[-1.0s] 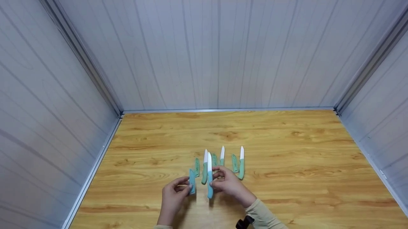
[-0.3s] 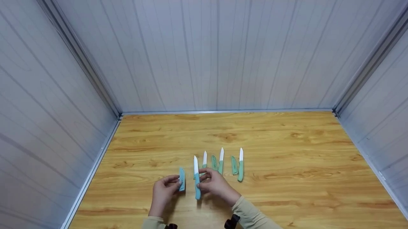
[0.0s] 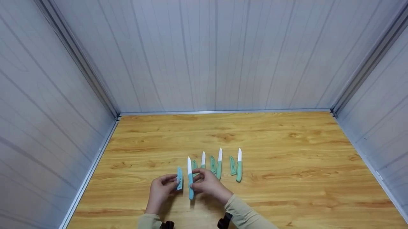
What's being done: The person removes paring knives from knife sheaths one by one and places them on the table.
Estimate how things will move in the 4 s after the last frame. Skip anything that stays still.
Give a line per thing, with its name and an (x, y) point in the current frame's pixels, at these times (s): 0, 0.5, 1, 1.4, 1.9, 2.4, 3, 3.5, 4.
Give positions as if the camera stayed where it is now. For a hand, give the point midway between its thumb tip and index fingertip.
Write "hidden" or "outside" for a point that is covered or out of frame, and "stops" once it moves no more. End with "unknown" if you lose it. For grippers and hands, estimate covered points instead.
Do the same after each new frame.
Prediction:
blue-handled paring knife: (191, 179) (188, 175) (185, 173) (185, 173) (183, 174) stops
right hand: (189, 178) (186, 175) (182, 173) (182, 172) (182, 173) (182, 174) (182, 174) (183, 174) (184, 171)

